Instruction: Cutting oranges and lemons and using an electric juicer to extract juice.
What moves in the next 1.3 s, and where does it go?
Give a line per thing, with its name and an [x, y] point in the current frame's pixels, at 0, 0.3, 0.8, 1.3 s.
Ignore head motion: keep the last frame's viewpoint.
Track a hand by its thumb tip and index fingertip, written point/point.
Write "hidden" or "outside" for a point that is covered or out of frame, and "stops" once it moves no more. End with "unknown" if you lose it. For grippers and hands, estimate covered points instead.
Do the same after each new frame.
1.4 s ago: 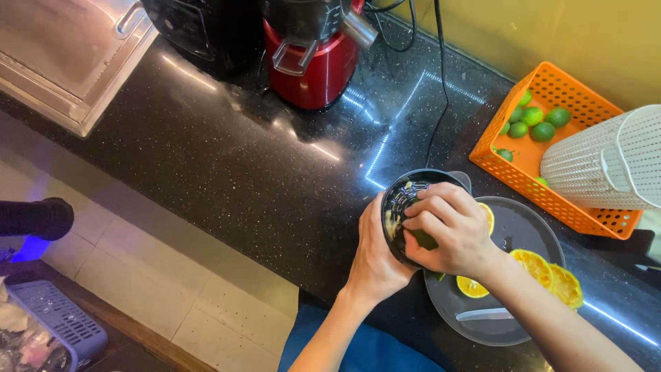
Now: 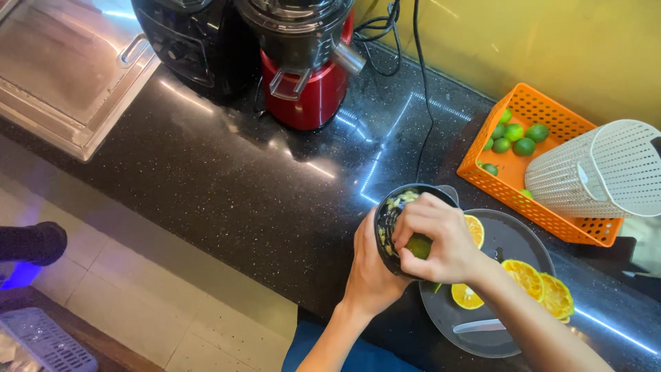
green-skinned orange half: [420, 243] [426, 229] [425, 245] [424, 232]
right hand: [402, 251]/[408, 246] [406, 229]/[413, 223] [408, 249]/[413, 245] [407, 231]/[414, 225]

